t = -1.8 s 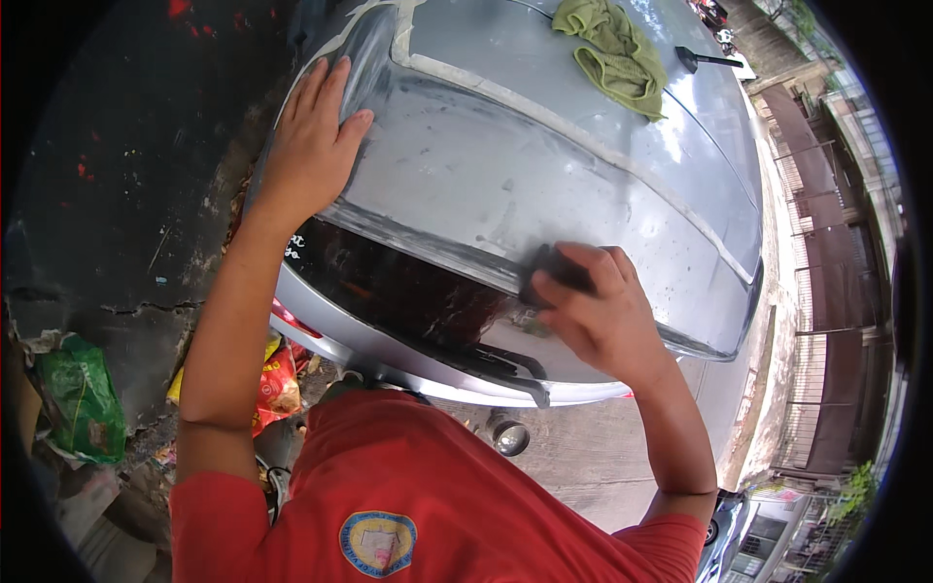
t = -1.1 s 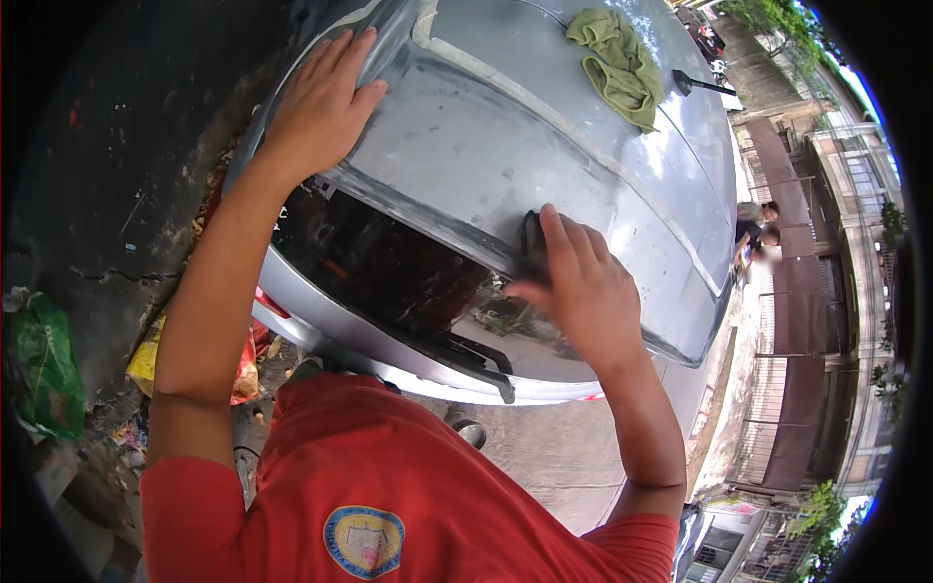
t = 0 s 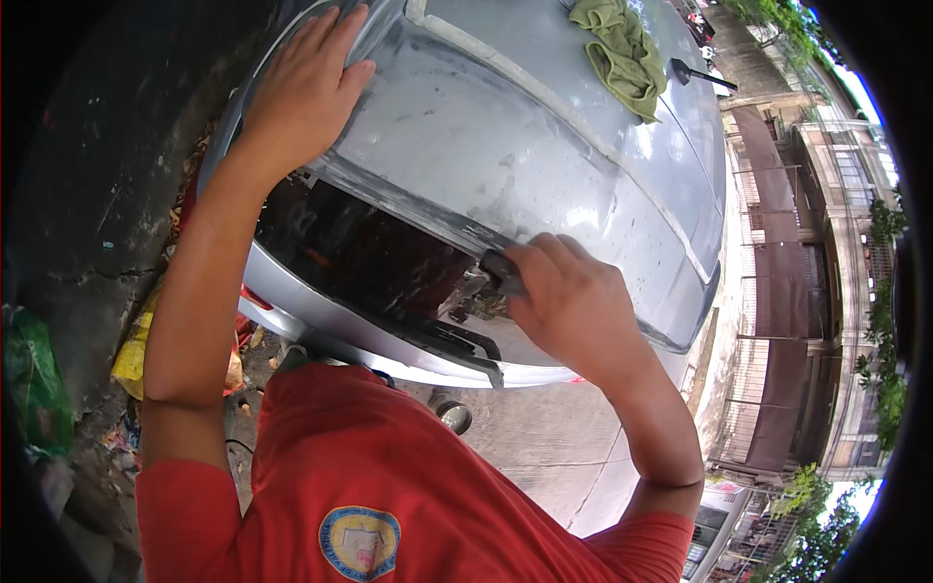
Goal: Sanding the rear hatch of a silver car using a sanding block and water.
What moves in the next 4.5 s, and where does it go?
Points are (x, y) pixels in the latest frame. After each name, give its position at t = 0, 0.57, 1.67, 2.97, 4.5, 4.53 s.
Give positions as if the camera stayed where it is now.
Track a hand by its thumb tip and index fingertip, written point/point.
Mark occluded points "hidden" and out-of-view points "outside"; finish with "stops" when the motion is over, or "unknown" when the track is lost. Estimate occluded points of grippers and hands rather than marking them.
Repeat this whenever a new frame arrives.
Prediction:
black sanding block: (503, 271) (460, 246) (583, 280) (646, 231) (224, 152) (225, 155)
dark sandpaper sheet: (500, 271) (457, 246) (580, 280) (645, 230) (237, 202) (238, 205)
green cloth: (624, 54) (624, 54) (624, 54) (624, 54) (591, 21) (590, 21)
left hand: (363, 66)/(345, 15) (364, 64)/(348, 16) (368, 65)/(363, 23) (337, 76)/(317, 36) (241, 146)/(229, 119) (240, 150)/(228, 123)
right hand: (522, 300)/(523, 261) (481, 278)/(493, 247) (590, 288)/(599, 262) (643, 244)/(661, 223) (568, 35)/(605, 16) (567, 30)/(603, 18)

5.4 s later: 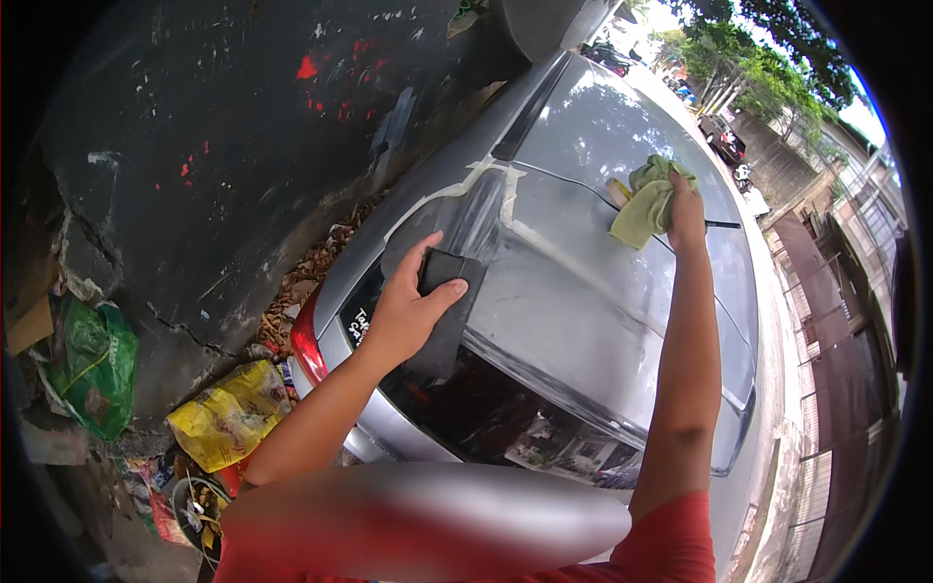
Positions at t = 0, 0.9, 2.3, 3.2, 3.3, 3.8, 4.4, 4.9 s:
black sanding block: (445, 274) (425, 260) hidden (424, 184) (436, 186) (416, 209) (427, 180) (423, 187)
dark sandpaper sheet: (442, 321) (423, 312) (394, 261) (409, 235) (419, 240) (392, 266) (404, 227) (398, 237)
green cloth: (650, 201) (667, 239) (697, 265) (690, 262) (690, 262) (692, 267) (687, 262) (683, 259)
left hand: (461, 285)/(436, 240) (440, 267)/(420, 223) (435, 216)/(425, 174) (449, 188)/(417, 158) (453, 195)/(419, 165) (435, 220)/(410, 183) (444, 193)/(416, 167) (438, 198)/(412, 169)
right hand: (665, 173)/(656, 171) (654, 242)/(668, 239) (687, 265)/(700, 258) (681, 262)/(696, 254) (679, 263)/(695, 255) (684, 269)/(698, 259) (679, 263)/(694, 255) (676, 262)/(692, 253)

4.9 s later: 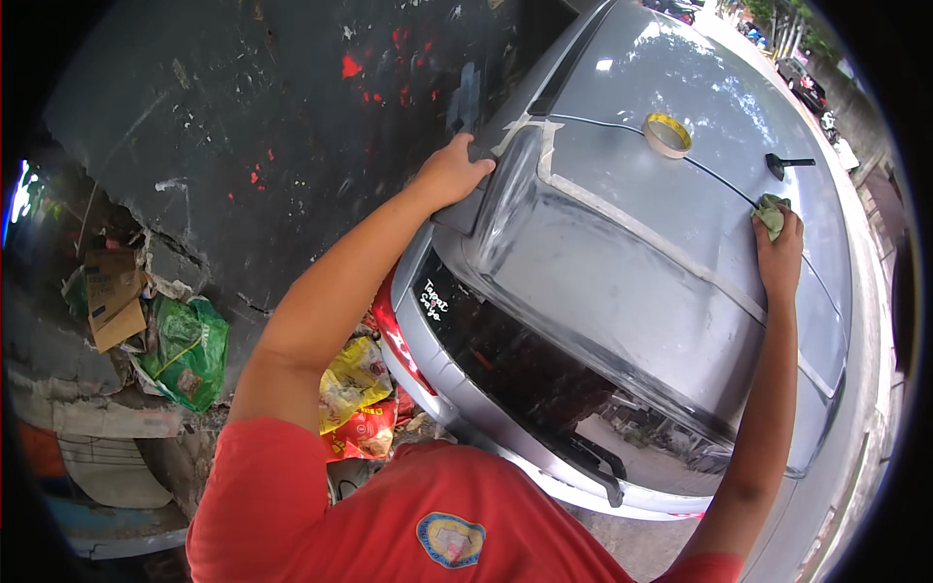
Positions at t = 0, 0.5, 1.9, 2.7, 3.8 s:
black sanding block: (477, 156) (496, 148) (708, 169) stops
dark sandpaper sheet: (461, 207) (475, 216) (585, 73) (493, 228) (532, 181)
left hand: (492, 164)/(467, 140) (503, 165)/(487, 113) (579, 61)/(575, 46) (500, 250)/(491, 212) (546, 196)/(523, 168)
right hand: (761, 216)/(778, 205) (762, 220)/(781, 208) (760, 223)/(779, 209) (772, 231)/(789, 216) unknown

